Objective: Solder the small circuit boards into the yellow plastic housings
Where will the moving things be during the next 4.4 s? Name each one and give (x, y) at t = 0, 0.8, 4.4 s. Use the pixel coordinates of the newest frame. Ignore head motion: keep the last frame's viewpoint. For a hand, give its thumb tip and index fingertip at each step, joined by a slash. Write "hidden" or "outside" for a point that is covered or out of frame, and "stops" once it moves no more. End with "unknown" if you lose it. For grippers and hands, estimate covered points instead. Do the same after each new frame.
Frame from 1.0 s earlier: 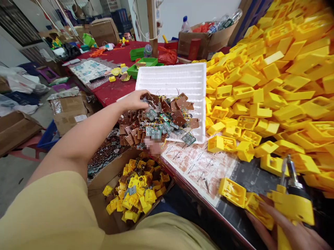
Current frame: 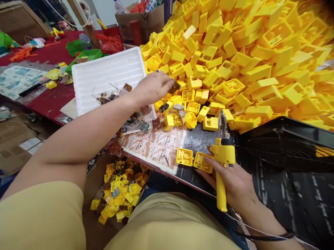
yellow soldering gun: (223, 156) (210, 144) (269, 197)
bunch of small wired circuit boards: (172, 97) (174, 113) (174, 113)
left hand: (172, 81)/(168, 92) (180, 72)/(176, 64) (182, 160)/(182, 162)
right hand: (202, 167)/(205, 158) (187, 164)/(190, 152) (292, 234)/(287, 186)

